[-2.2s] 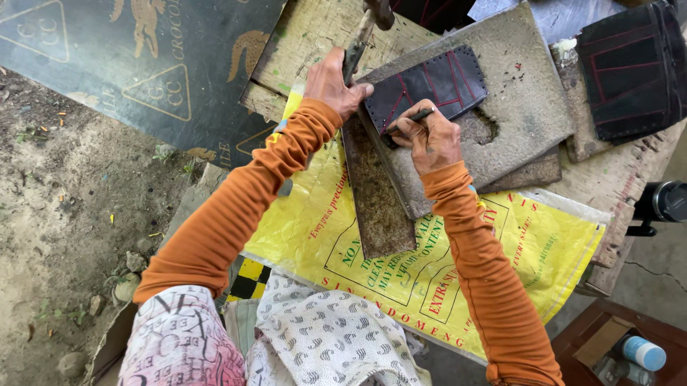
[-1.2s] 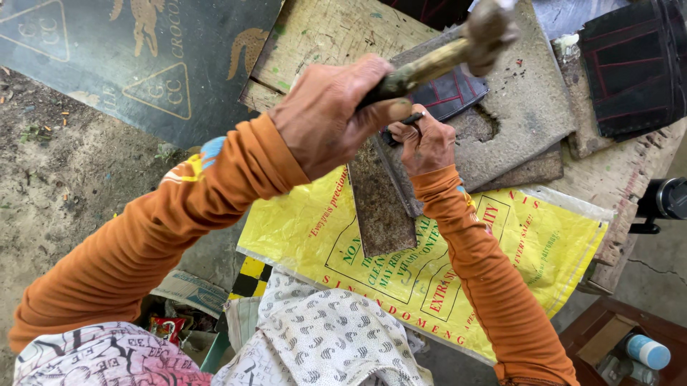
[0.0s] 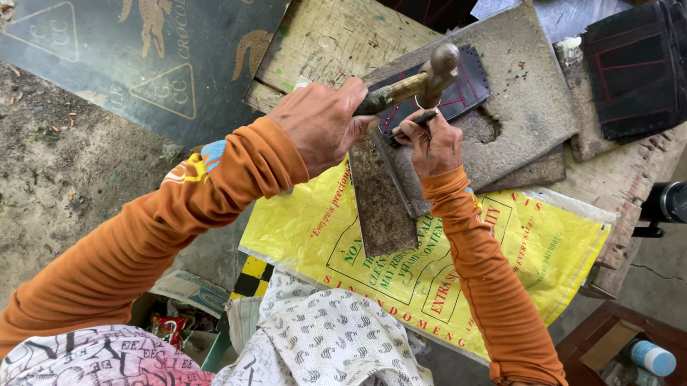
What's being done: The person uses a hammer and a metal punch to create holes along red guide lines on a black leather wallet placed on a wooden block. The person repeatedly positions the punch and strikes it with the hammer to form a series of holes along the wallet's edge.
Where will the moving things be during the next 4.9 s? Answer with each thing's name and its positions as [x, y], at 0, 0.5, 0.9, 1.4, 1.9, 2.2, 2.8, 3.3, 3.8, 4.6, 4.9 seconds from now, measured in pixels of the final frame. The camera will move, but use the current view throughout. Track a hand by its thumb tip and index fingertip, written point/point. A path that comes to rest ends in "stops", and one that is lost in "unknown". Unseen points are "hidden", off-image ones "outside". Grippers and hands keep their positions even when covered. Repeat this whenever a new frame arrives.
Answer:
ball-peen hammer with wooden handle: [389, 95] [410, 91] [425, 62] [423, 14] [335, 122] [380, 29] [312, 106] [253, 138] stops
slim metal hole punch: [414, 122] [410, 123] [405, 122] [402, 125] [399, 127] [406, 129] [419, 120] [507, 99] [494, 143] outside [556, 156]
black leather wallet with red lines: [440, 88] [440, 88] [440, 88] [440, 88] [440, 88] [440, 88] [440, 88] [450, 137] [429, 131] [677, 63] [677, 63]
left hand: [373, 124]/[348, 105] [390, 121]/[367, 99] [399, 104]/[371, 93] [428, 94]/[409, 60] [329, 148]/[313, 138] [360, 85]/[352, 59] [309, 127]/[294, 119] [406, 139]/[403, 75] [433, 111]/[432, 87] [405, 8]/outside outside
right hand: [407, 119]/[407, 123] [405, 118]/[405, 124] [401, 120]/[402, 128] [401, 129]/[394, 116] [394, 129]/[395, 121] [394, 128]/[401, 128] [409, 119]/[408, 123] [532, 77]/[503, 93] [502, 140]/[483, 140] outside [548, 152]/[543, 148]

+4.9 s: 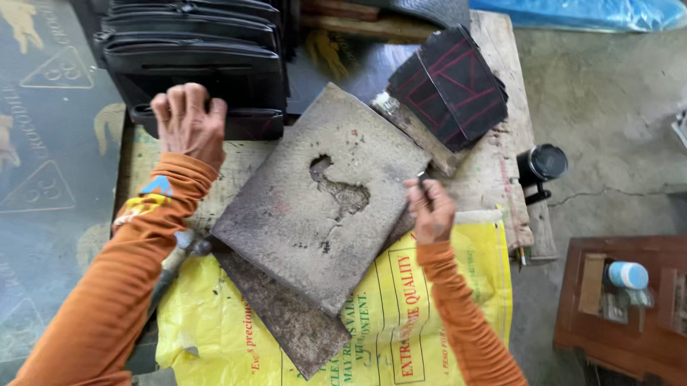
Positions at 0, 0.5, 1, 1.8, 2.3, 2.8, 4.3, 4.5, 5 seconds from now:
slim metal hole punch: [423, 190] [396, 221] [369, 245] [328, 240] [342, 233] [341, 236] [337, 234] [321, 236] [287, 234]
black leather wallet with red lines: [220, 122] [247, 199] [282, 204] [284, 215] [283, 218] [285, 220] [272, 233] [268, 237] [265, 236]
left hand: [212, 122]/[219, 102] [219, 194]/[217, 188] [238, 188]/[222, 173] [260, 233]/[245, 214] [258, 222]/[262, 212] [281, 226]/[252, 194] [265, 224]/[264, 208] [259, 239]/[249, 224] [258, 242]/[252, 227]
right hand: [415, 189]/[410, 187] [392, 223]/[386, 220] [363, 247]/[364, 243] [315, 245]/[322, 239] [329, 240]/[335, 230] [327, 240]/[333, 232] [326, 236]/[331, 231] [316, 233]/[317, 231] [283, 229]/[284, 228]

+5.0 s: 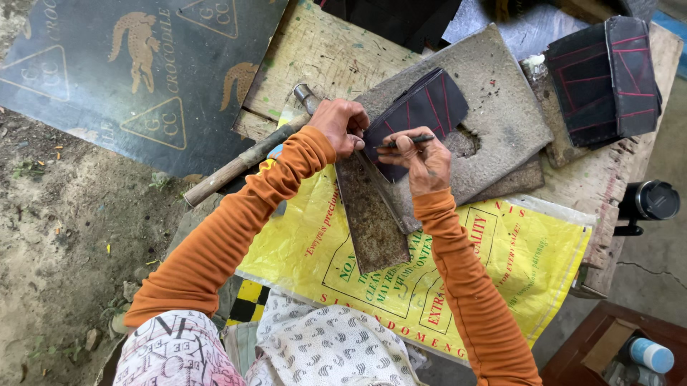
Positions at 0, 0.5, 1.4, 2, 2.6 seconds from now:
ball-peen hammer with wooden handle: [251, 157] [266, 141] [319, 130] [382, 121] [391, 111]
slim metal hole punch: [403, 143] [392, 139] [388, 138] [390, 137] [381, 138]
left hand: [361, 144]/[363, 127] [304, 135]/[291, 109] [335, 141]/[315, 138] [385, 135]/[367, 109] [384, 113]/[356, 98]
right hand: [403, 136]/[400, 137] [387, 136]/[387, 139] [377, 134]/[381, 139] [381, 135]/[386, 137] [377, 133]/[378, 136]

